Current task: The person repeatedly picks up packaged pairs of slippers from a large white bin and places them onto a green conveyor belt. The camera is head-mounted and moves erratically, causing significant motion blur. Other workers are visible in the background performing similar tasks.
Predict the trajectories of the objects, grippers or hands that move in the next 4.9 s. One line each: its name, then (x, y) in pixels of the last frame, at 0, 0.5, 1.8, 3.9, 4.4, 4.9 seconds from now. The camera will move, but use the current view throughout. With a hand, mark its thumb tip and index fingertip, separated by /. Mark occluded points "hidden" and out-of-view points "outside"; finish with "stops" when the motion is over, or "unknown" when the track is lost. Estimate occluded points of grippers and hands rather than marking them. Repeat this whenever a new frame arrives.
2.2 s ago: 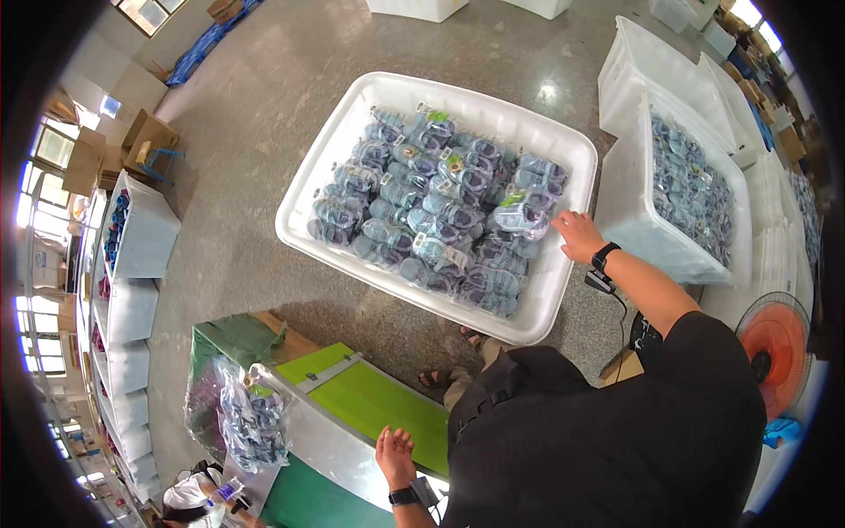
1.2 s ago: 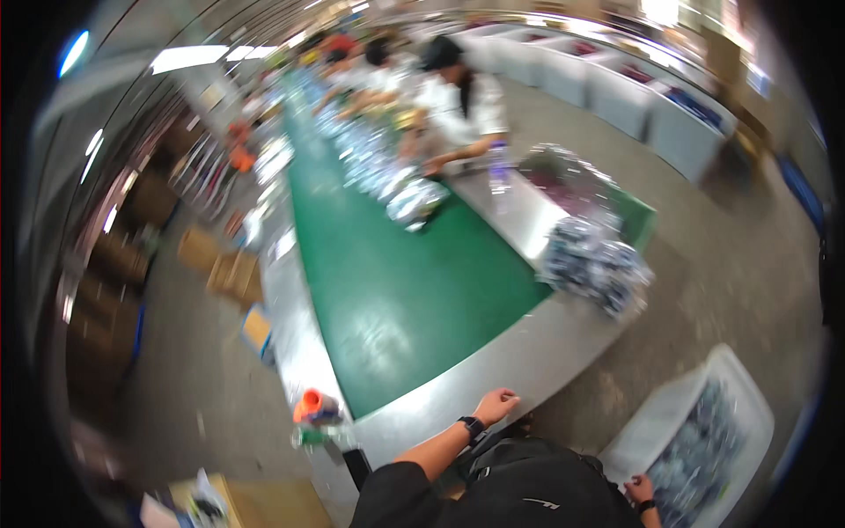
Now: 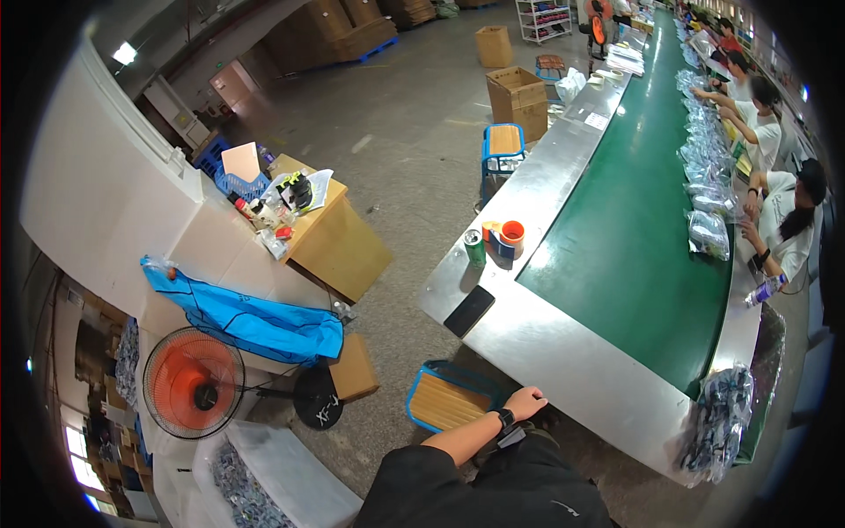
bagged pair of blue slippers: (708, 235) (708, 235) (708, 235) (548, 527) outside outside
left hand: (546, 400)/(539, 395) (567, 385)/(561, 379) (696, 290)/(695, 279) (588, 519)/(578, 516) (579, 456)/(585, 449) (593, 420)/(596, 412)
right hand: (596, 513)/(599, 508) (585, 513)/(591, 508) outside outside outside outside

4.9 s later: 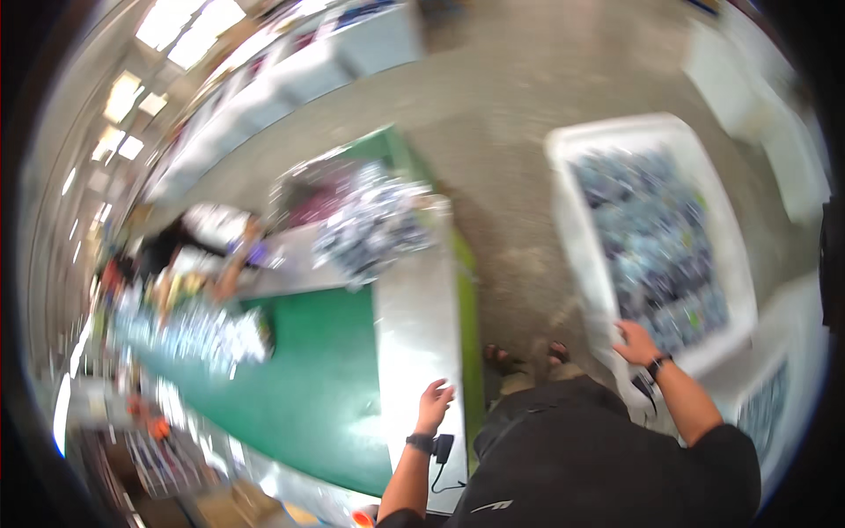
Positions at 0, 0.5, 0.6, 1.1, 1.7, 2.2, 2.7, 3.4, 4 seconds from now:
bagged pair of blue slippers: (251, 335) (251, 335) (251, 335) (261, 334) (293, 352) (345, 340) (537, 327) (650, 334) (638, 342)
left hand: (451, 388)/(444, 381) (360, 374)/(357, 373) (339, 367)/(337, 366) (269, 334)/(259, 337) (288, 373)/(299, 352) (324, 359)/(342, 344) (510, 334)/(526, 332) (484, 371)/(479, 366) (456, 386)/(451, 382)
right hand: (616, 347)/(618, 325) (601, 314)/(602, 296) (595, 312)/(594, 294) (587, 334)/(591, 313) (554, 325)/(554, 305) (532, 328)/(532, 309) (562, 336)/(561, 323) (669, 349)/(682, 334) (637, 356)/(642, 354)

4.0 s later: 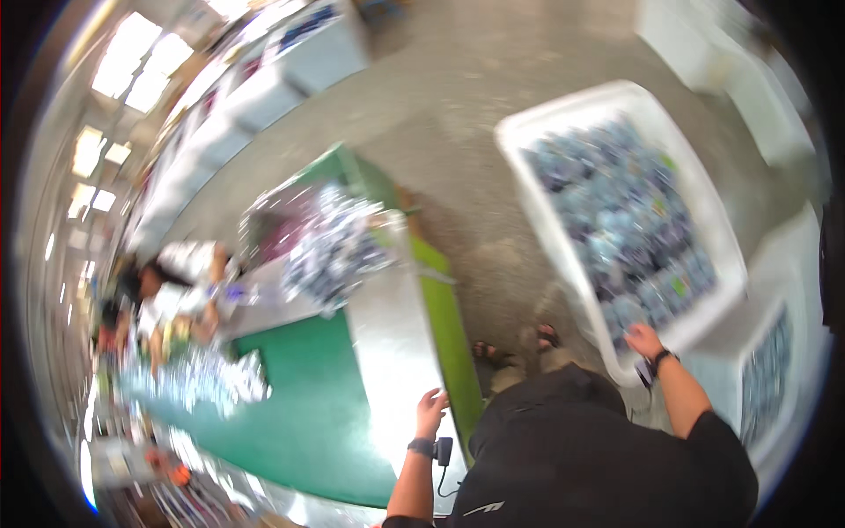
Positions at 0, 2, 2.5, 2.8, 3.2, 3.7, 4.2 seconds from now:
bagged pair of blue slippers: (247, 376) (306, 368) (378, 337) (454, 325) (612, 257) (695, 257) (651, 276)
left hand: (443, 394)/(439, 390) (299, 382)/(305, 383) (333, 361)/(347, 345) (414, 322)/(434, 313) (480, 300)/(483, 297) (463, 305)/(460, 303) (466, 312)/(459, 311)
right hand: (625, 336)/(630, 332) (548, 302)/(548, 289) (453, 300)/(452, 294) (480, 294)/(475, 290) (639, 263)/(639, 252) (703, 261)/(714, 268) (654, 272)/(667, 274)

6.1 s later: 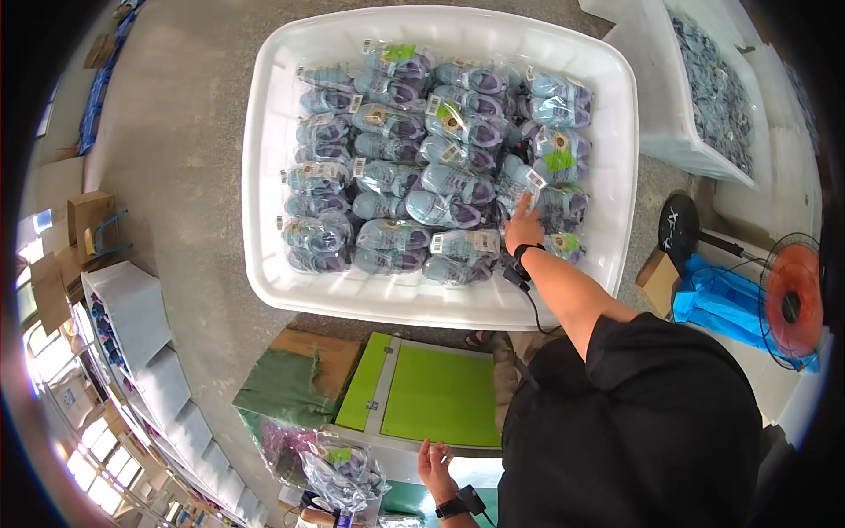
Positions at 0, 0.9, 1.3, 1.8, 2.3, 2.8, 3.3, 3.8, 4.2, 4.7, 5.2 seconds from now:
bagged pair of blue slippers: (401, 526) (401, 526) (401, 526) (400, 520) (413, 518) (415, 517) (428, 517) (476, 370) (552, 126) (529, 113) (521, 115)
left hand: (433, 450)/(428, 441) (450, 468)/(447, 464) (424, 491)/(424, 492) (403, 499)/(404, 507) (419, 504)/(415, 493) (426, 510)/(413, 502) (417, 512)/(417, 497) (423, 464)/(428, 447) (431, 452)/(432, 440) (434, 466)/(437, 455) (435, 456)/(432, 448)
right hand: (509, 222)/(530, 195) (534, 199)/(523, 191) (517, 251)/(510, 236) (509, 302)/(505, 273) (503, 331)/(490, 303) (496, 350)/(487, 338) (423, 491)/(418, 469) (486, 351)/(485, 293) (560, 129)/(582, 101) (531, 139)/(544, 113) (521, 139)/(527, 118)

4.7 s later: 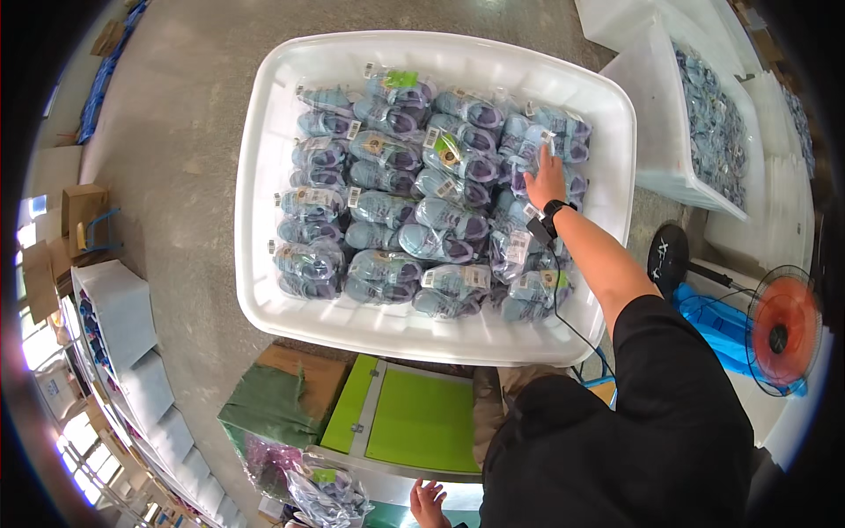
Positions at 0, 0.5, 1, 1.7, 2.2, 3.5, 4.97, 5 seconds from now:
bagged pair of blue slippers: (512, 240) (512, 240) (516, 238) (513, 243) hidden hidden (526, 312) (526, 312)
bagged pair of blue slippers: outside outside outside outside outside (391, 518) (445, 444) (441, 433)
left hand: (418, 491)/(421, 481) (419, 482)/(416, 474) (431, 488)/(427, 479) (455, 488)/(453, 480) (453, 492)/(452, 486) (392, 509)/(390, 499) (416, 488)/(433, 467) (418, 483)/(432, 463)
right hand: (527, 175)/(542, 149) (517, 173)/(525, 152) (523, 253)/(520, 218) (512, 251)/(514, 217) (519, 305)/(510, 285) (522, 368)/(515, 346) (423, 429)/(425, 416) (423, 414)/(425, 401)

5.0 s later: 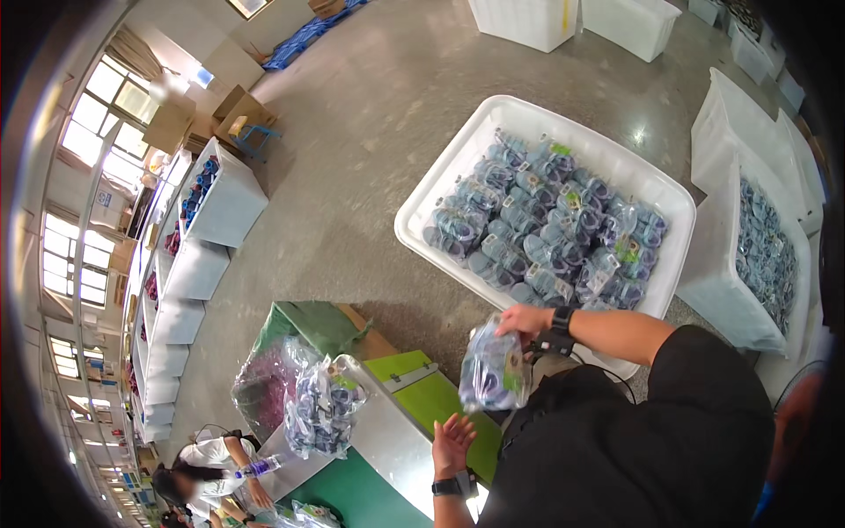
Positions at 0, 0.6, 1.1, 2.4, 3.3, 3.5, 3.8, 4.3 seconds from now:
bagged pair of blue slippers: (495, 367) (510, 143) hidden hidden hidden hidden hidden hidden
bagged pair of blue slippers: (317, 516) (317, 516) (317, 516) (337, 502) (410, 481) (405, 479) (406, 463) (467, 420)
left hand: (433, 425)/(456, 417) (434, 477)/(445, 472) (442, 490)/(450, 485) (328, 513)/(332, 517) (424, 504)/(413, 505) (405, 496)/(404, 500) (392, 485)/(391, 482) (429, 435)/(432, 418)
right hand: (494, 335)/(497, 335) (532, 207)/(536, 211) (562, 307)/(565, 307) (526, 340)/(526, 330) (529, 340)/(527, 331) (533, 330)/(534, 328) (507, 344)/(508, 345) (445, 369)/(459, 384)

